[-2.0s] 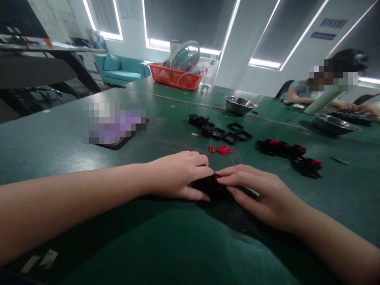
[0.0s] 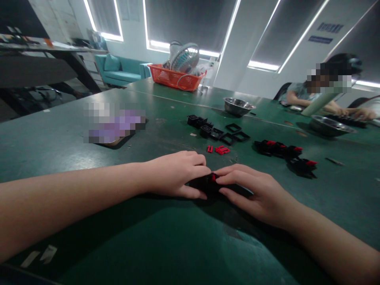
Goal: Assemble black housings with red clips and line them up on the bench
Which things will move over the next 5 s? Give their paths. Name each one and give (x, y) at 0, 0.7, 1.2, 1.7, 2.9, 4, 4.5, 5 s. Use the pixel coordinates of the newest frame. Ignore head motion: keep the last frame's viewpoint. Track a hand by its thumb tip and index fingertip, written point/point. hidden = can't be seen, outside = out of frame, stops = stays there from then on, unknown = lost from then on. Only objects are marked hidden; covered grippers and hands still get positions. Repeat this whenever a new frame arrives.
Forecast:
black housing with red clip: (211, 184) (209, 184) (210, 183) (241, 178) (281, 175) (290, 165) (290, 164) hidden
right hand: (225, 190)/(216, 188) (224, 191)/(204, 174) (228, 189)/(212, 179) (237, 185)/(234, 176) (279, 174)/(279, 171) (281, 159)/(285, 157) (282, 158)/(285, 155) (271, 156)/(277, 147)

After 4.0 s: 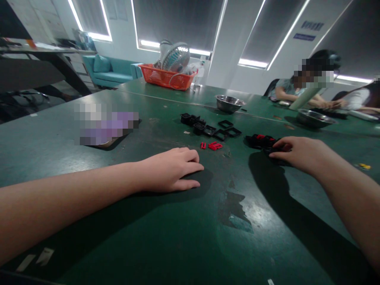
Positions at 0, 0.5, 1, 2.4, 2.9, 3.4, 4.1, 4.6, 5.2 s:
black plastic housing: (199, 128) (199, 128) (199, 128) (201, 127) (194, 136) (189, 147) (192, 158) (192, 160) (195, 165)
left hand: (198, 185)/(203, 170) (198, 185)/(203, 170) (199, 184)/(203, 169) (193, 135)/(207, 129) (185, 147)/(198, 139) (175, 158)/(193, 153) (188, 165)/(196, 153) (189, 168)/(197, 156) (192, 174)/(202, 163)
right hand: (270, 151)/(273, 149) (271, 150)/(274, 147) (260, 149)/(266, 140) (231, 163)/(224, 160) stops

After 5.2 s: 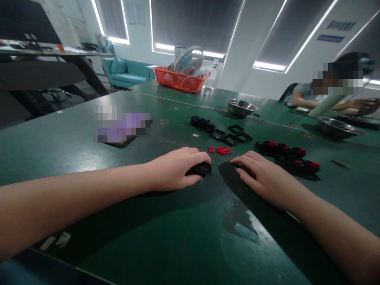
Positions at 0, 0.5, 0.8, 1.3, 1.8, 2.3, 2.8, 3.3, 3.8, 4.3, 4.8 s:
black plastic housing: (202, 169) (204, 172) (203, 172) (204, 174) (205, 174) (205, 173) (208, 175) (208, 177) (208, 178) (206, 179) (203, 182)
left hand: (199, 178)/(210, 167) (200, 179)/(212, 167) (199, 179)/(212, 169) (200, 181)/(216, 172) (200, 182)/(214, 159) (200, 179)/(207, 169) (202, 179)/(214, 172) (203, 180)/(218, 174) (203, 181)/(218, 175) (202, 183)/(215, 178) (202, 187)/(218, 180)

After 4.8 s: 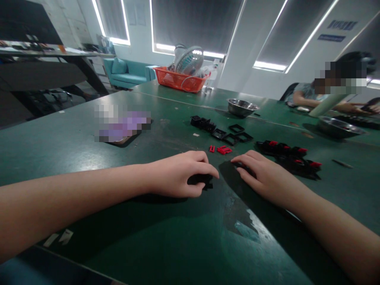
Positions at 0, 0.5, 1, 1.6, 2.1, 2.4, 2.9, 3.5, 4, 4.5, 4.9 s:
black plastic housing: (204, 180) (205, 179) (207, 179) (206, 179) (212, 181) (215, 181) (216, 180) (215, 180) (215, 185) (215, 186) (216, 191)
left hand: (203, 185)/(219, 179) (200, 188)/(217, 168) (203, 189)/(219, 164) (200, 190)/(201, 176) (203, 189)/(205, 178) (206, 189)/(207, 179) (206, 190)/(204, 178) (204, 188)/(206, 178) (202, 188)/(210, 179) (202, 187)/(209, 180) (201, 188)/(211, 183)
right hand: (238, 169)/(231, 165) (237, 169)/(230, 165) (238, 169)/(231, 165) (238, 169)/(230, 165) (220, 189)/(214, 179) (221, 189)/(215, 184) (225, 187)/(219, 175) (226, 186)/(219, 170) (235, 157)/(234, 142) (231, 157)/(232, 139) (231, 156)/(231, 140)

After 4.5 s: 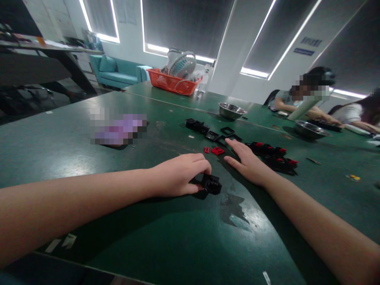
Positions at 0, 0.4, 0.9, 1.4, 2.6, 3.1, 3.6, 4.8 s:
black square frame: (223, 142) (223, 141) (224, 145) (229, 149) (237, 155) (230, 158) (230, 158) (220, 165)
left hand: (200, 186)/(207, 178) (199, 187)/(208, 181) (199, 186)/(209, 181) (200, 185)/(207, 177) (200, 185)/(206, 175) (201, 185)/(209, 170) (201, 185)/(209, 171) (204, 187)/(205, 175)
right hand: (224, 157)/(224, 141) (224, 157)/(224, 142) (225, 157)/(222, 143) (228, 156)/(225, 146) (235, 154)/(232, 145) (237, 153)/(230, 147) (236, 154)/(231, 148) (225, 174)/(220, 164)

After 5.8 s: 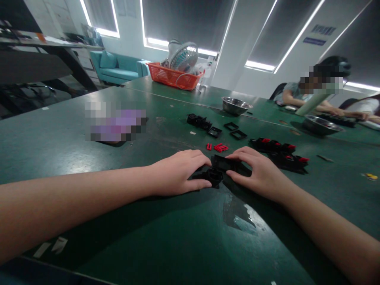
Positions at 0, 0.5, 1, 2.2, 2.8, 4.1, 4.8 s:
black square frame: (221, 164) (222, 165) (219, 175) stops
left hand: (209, 184)/(211, 168) (214, 179)/(216, 148) (212, 187)/(215, 163) (210, 186)/(213, 167) stops
right hand: (227, 172)/(224, 161) (226, 177)/(220, 160) (225, 185)/(215, 167) (223, 185)/(217, 165) (224, 185)/(215, 167) (224, 186)/(214, 166) (224, 190)/(214, 166)

